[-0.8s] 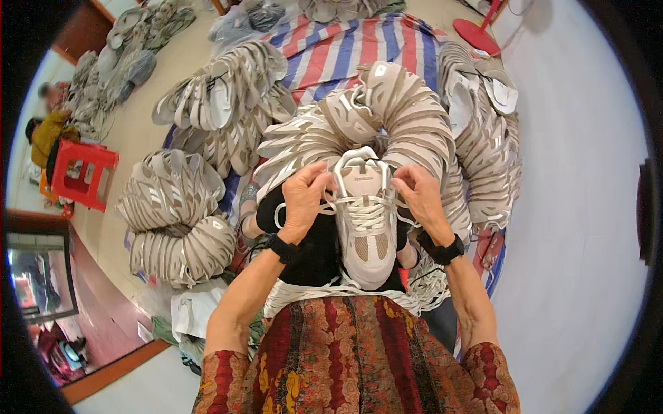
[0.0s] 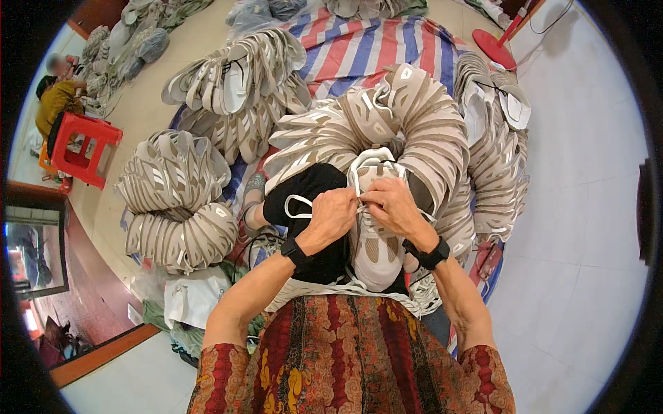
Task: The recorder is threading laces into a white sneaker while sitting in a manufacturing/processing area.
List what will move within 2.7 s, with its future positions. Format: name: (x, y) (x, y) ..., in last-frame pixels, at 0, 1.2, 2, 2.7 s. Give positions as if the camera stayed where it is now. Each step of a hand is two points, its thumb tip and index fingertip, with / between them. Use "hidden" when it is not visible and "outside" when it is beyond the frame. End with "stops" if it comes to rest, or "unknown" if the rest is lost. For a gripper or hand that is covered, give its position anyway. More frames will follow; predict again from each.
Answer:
white shoelace: (363, 210) (374, 206) (375, 206) (384, 200)
left hand: (355, 197)/(351, 198) (346, 214)/(340, 213) (339, 199)/(334, 195) (340, 202)/(342, 202)
right hand: (369, 205)/(364, 200) (394, 190)/(393, 184) (385, 196)/(382, 191) (421, 164)/(422, 157)

